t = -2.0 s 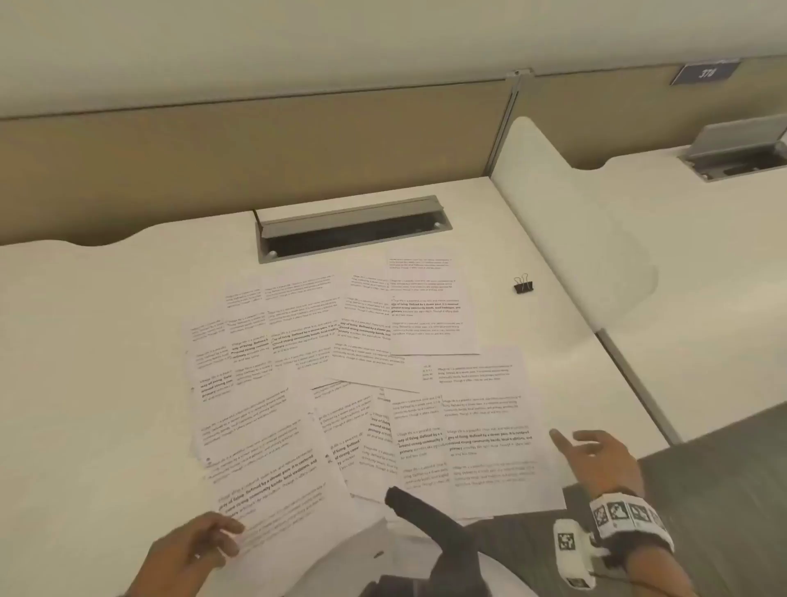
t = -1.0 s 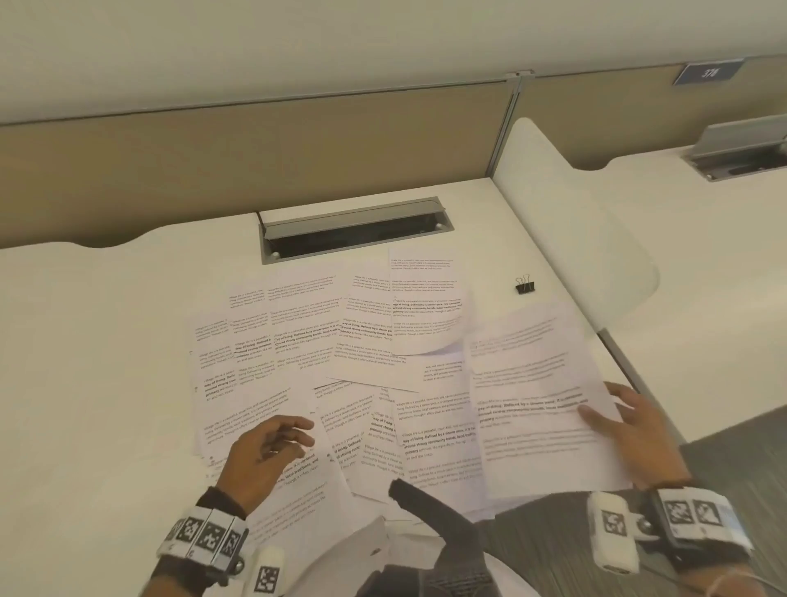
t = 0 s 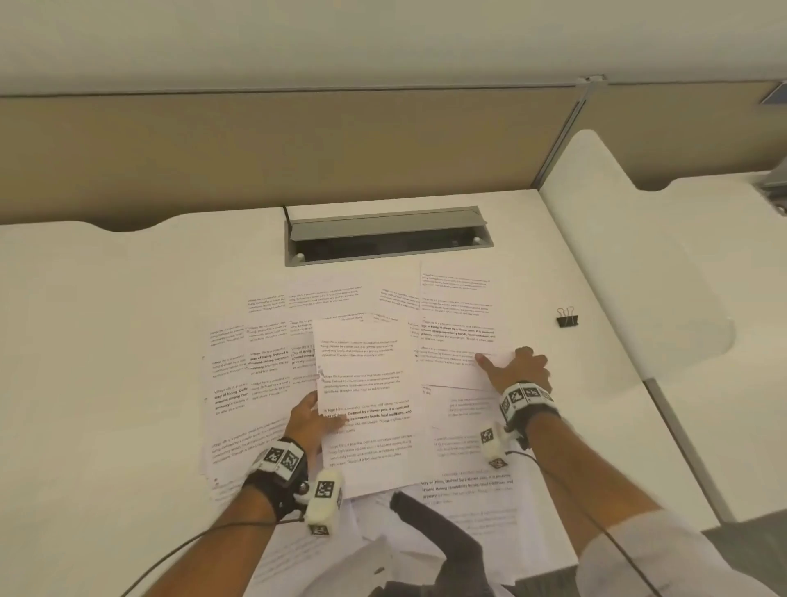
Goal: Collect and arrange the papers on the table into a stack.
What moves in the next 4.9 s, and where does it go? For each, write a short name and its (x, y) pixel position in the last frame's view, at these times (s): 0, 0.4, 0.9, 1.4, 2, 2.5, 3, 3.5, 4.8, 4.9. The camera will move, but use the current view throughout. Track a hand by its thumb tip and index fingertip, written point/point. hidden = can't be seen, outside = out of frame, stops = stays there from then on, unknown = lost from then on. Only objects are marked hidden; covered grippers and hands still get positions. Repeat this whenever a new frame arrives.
stack of printed papers: (369, 404) (368, 408) (365, 415) (357, 420) (349, 427) (346, 453) (342, 462) (342, 479) stops
printed paper sheet: (396, 308) (396, 308) (396, 308) (396, 308) (409, 334) (384, 365) (336, 489) (336, 516) hidden hidden
printed paper sheet: (473, 480) (473, 480) (473, 480) (473, 480) (473, 480) (473, 480) (454, 462) (468, 476) (335, 499) (335, 498)
left hand: (348, 424)/(336, 395) (348, 426)/(345, 399) (338, 399)/(343, 394) (333, 425)/(324, 403) (332, 430)/(320, 410) (288, 394)/(318, 406) (307, 477)/(304, 451) (307, 498)/(308, 472) (306, 494)/(300, 464) (307, 493)/(301, 462)
right hand: (478, 358)/(520, 359) (489, 363)/(516, 352) (489, 359)/(507, 348) (419, 380)/(435, 386) (438, 356)/(452, 354) (426, 385)/(429, 366) (453, 431)/(468, 412) (495, 462)/(537, 441) (465, 459)/(513, 435) (465, 470)/(517, 443)

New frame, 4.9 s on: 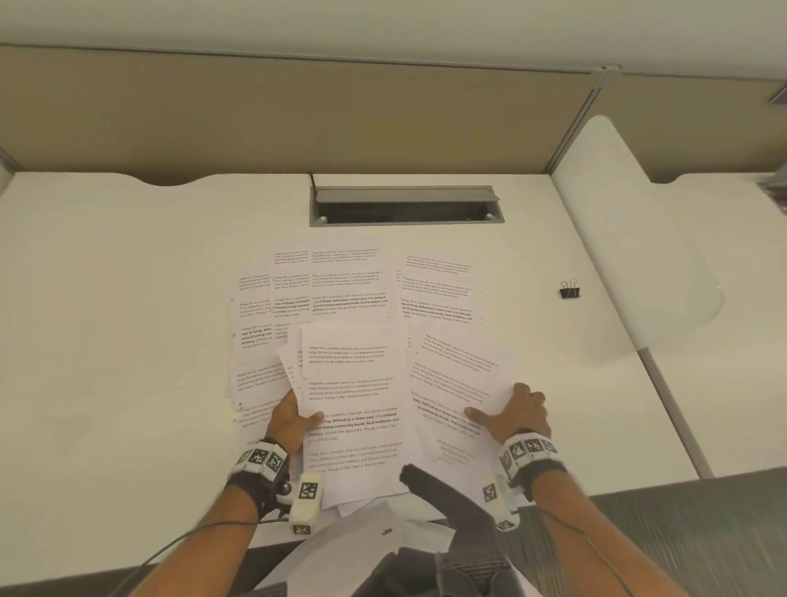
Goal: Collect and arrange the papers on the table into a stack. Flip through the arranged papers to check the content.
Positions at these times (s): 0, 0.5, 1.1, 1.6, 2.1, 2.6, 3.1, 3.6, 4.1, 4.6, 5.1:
stack of printed papers: (353, 412) (354, 413) (336, 419) (363, 409) (365, 403) (359, 403) (383, 390) (464, 329) (462, 334) (464, 328) (464, 326)
printed paper sheet: (457, 396) (473, 389) (409, 379) (366, 404) (367, 397) hidden hidden hidden hidden hidden hidden
printed paper sheet: hidden hidden hidden (455, 388) (478, 395) (445, 370) (386, 386) hidden hidden hidden hidden
left hand: (323, 419)/(320, 391) (323, 419)/(318, 392) (311, 384)/(324, 388) (328, 417)/(316, 388) (330, 412)/(319, 381) (337, 409)/(332, 378) (357, 388)/(347, 361) (415, 331)/(404, 301) (415, 339)/(410, 298) (410, 329)/(412, 309) (433, 309)/(438, 255)
right hand: (467, 411)/(516, 393) (500, 392)/(518, 395) (448, 351)/(456, 345) (465, 385)/(495, 370) (496, 395)/(514, 392) (477, 361)/(487, 349) (418, 377)/(441, 356) (505, 346)/(511, 334) (492, 347)/(501, 330) (494, 343)/(494, 331) (487, 352)/(488, 340)

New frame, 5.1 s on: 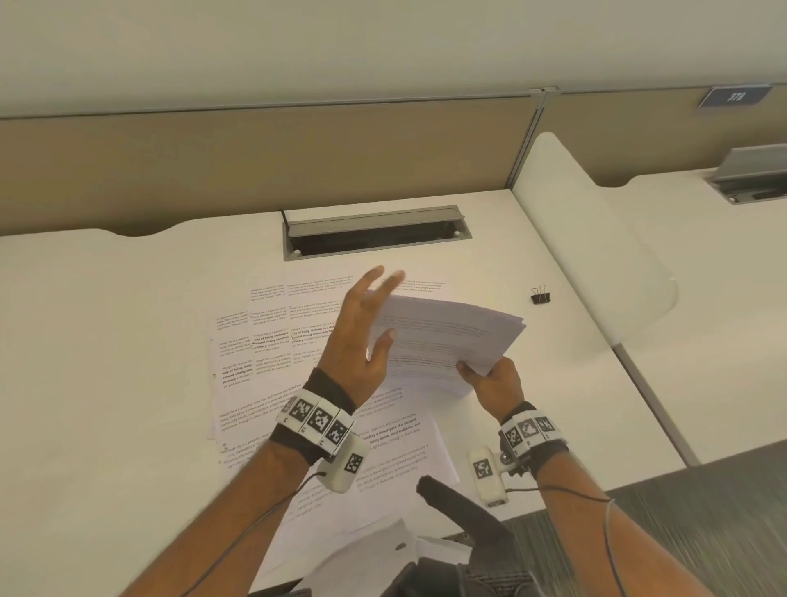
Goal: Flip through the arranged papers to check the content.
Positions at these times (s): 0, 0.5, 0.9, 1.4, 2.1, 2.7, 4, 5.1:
stack of printed papers: (437, 341) (435, 338) (436, 342) (440, 345) (438, 339) (437, 344) (434, 349) (413, 384)
printed paper sheet: (307, 511) (307, 511) (307, 511) (307, 511) (307, 511) (307, 511) (307, 511) (289, 459)
left hand: (398, 328)/(394, 276) (381, 312)/(392, 281) (379, 306)/(395, 286) (385, 313)/(397, 290) (379, 305)/(376, 265) (380, 323)/(390, 303) (368, 314)/(380, 288) (293, 472)/(237, 442)
right hand: (461, 364)/(461, 352) (467, 359)/(468, 347) (477, 329)/(476, 315) (510, 295)/(490, 300) (479, 347)/(479, 341) (467, 359)/(470, 347) (467, 364)/(465, 356) (435, 387)/(437, 379)

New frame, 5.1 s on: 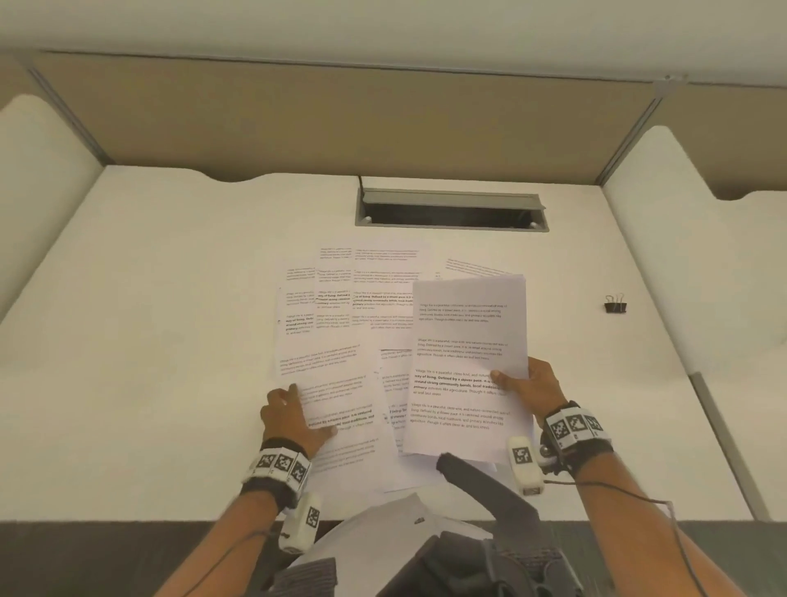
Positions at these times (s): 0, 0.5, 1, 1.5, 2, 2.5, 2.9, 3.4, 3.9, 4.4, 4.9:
stack of printed papers: (467, 367) (459, 368) (466, 368) (486, 357) (490, 361) (459, 358) (494, 371) (519, 380) (506, 375) (502, 364) (469, 346)
printed paper sheet: (334, 412) (326, 414) (326, 381) (409, 349) (424, 350) (454, 355) hidden hidden hidden hidden hidden
printed paper sheet: (385, 298) (385, 298) (385, 298) (385, 298) (385, 298) (385, 298) (385, 298) (398, 282) (424, 258) (481, 308) (463, 312)
left hand: (338, 424)/(291, 386) (302, 429)/(257, 377) (292, 387)/(288, 374) (365, 350)/(359, 336) (399, 358)/(378, 328) (361, 346)/(355, 335) (368, 331)/(347, 316) (377, 338)/(346, 305) (401, 285)/(401, 279) (437, 364)/(426, 346) (424, 335)/(421, 314)
right hand: (489, 374)/(493, 367) (478, 375)/(484, 369) (486, 374)/(491, 367) (465, 368)/(468, 358) (486, 350)/(470, 350) (488, 371)/(490, 349) (523, 386)/(527, 367) (547, 397)/(553, 381) (529, 388)/(537, 372) (504, 362)/(507, 348) (498, 357)/(492, 341)

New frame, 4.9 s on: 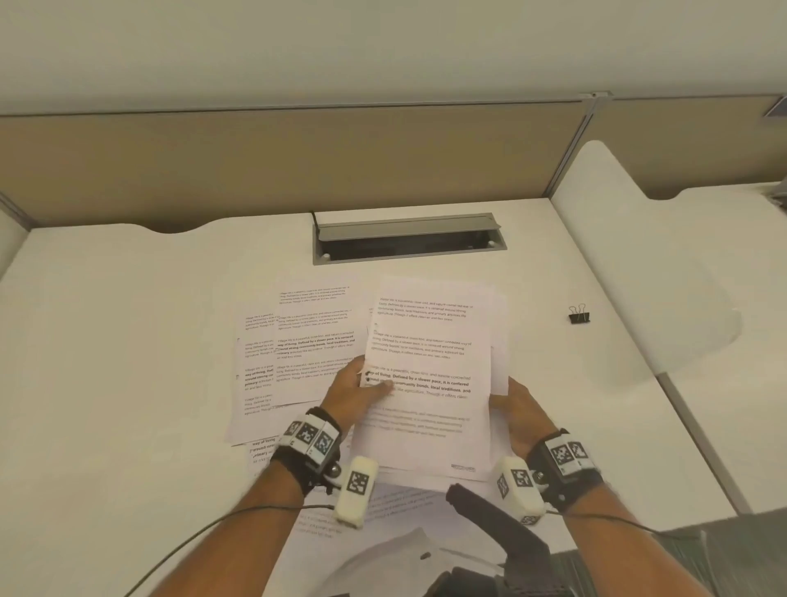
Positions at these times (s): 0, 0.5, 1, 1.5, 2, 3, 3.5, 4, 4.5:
stack of printed papers: (443, 388) (436, 379) (438, 375) (440, 381) (438, 375) (417, 373) (425, 375) (428, 389) (418, 396)
printed paper sheet: (315, 341) (315, 341) (307, 330) (337, 297) (403, 347) (398, 359) hidden hidden hidden
printed paper sheet: (256, 369) (256, 369) (256, 369) (256, 369) (256, 369) (284, 367) (294, 353) (417, 365) (418, 384)
left hand: (395, 383)/(389, 360) (359, 361)/(346, 352) (311, 376)/(270, 347) (319, 314)/(326, 296) (395, 388)/(359, 352) (275, 406)/(227, 379) (268, 360)/(263, 347) (362, 393)/(350, 373) (382, 420)/(366, 390)
right hand: (473, 394)/(466, 378) (463, 394)/(461, 369) (463, 389)/(463, 366) (462, 384)/(462, 363) (459, 385)/(456, 354) (442, 382)/(443, 362) (449, 385)/(451, 363) (455, 395)/(450, 368) (476, 369)/(453, 374)

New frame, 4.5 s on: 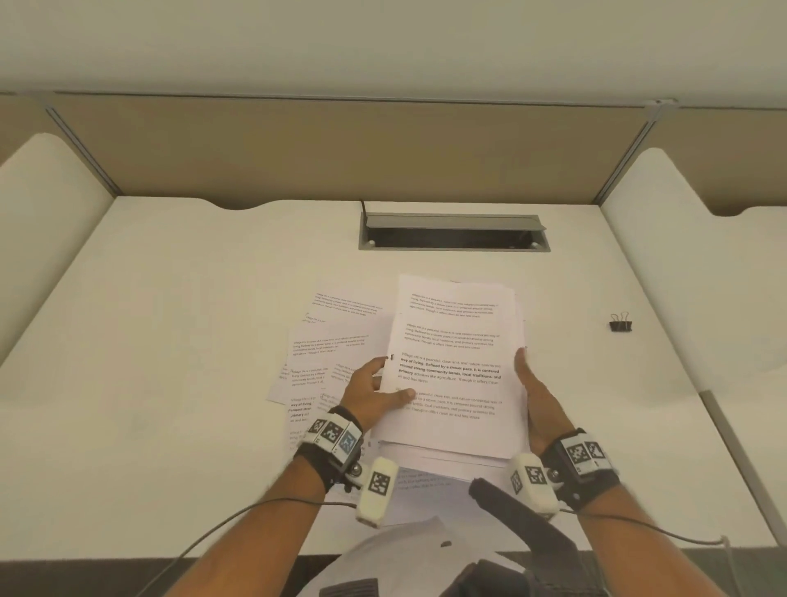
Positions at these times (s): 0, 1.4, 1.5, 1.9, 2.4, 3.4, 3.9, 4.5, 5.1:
stack of printed papers: (453, 375) (465, 382) (463, 378) (495, 365) (454, 354) (461, 353) (464, 351) (474, 357) (474, 352)
printed paper sheet: (453, 366) (465, 379) (462, 374) hidden hidden hidden hidden hidden hidden
printed paper sheet: (322, 394) (342, 353) (362, 345) (414, 376) (452, 355) hidden hidden hidden hidden
left hand: (416, 392)/(403, 364) (343, 344)/(348, 321) (355, 344)/(362, 323) (379, 353)/(377, 340) (414, 351)/(401, 327) (423, 358)/(408, 320) (437, 316)/(415, 299) (423, 301)/(414, 301) (459, 320)/(425, 295)
right hand: (512, 355)/(487, 360) (492, 398)/(492, 382) (489, 393)/(489, 376) (493, 382)/(487, 364) (501, 365)/(495, 351) (491, 373)/(495, 354) (497, 350)/(502, 333) (548, 318)/(516, 337) (538, 310)/(525, 330)

